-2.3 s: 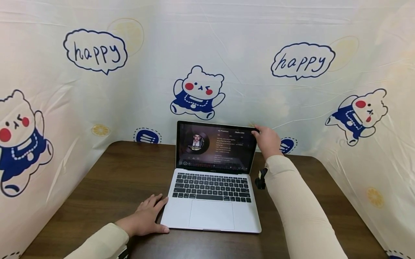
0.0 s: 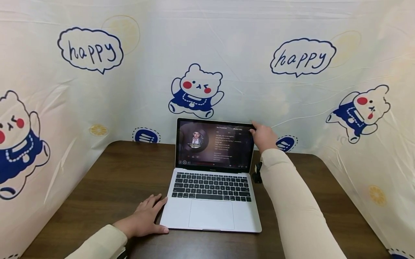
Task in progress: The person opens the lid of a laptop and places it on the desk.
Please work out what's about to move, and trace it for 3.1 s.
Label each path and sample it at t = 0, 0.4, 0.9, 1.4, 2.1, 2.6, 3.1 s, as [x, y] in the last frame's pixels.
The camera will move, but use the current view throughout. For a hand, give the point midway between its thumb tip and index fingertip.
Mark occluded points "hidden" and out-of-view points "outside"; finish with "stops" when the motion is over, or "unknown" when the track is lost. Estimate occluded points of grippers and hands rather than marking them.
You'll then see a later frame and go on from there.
right hand: [245, 125] [245, 125] [246, 126] [246, 126] [248, 128] [249, 138] [249, 146]

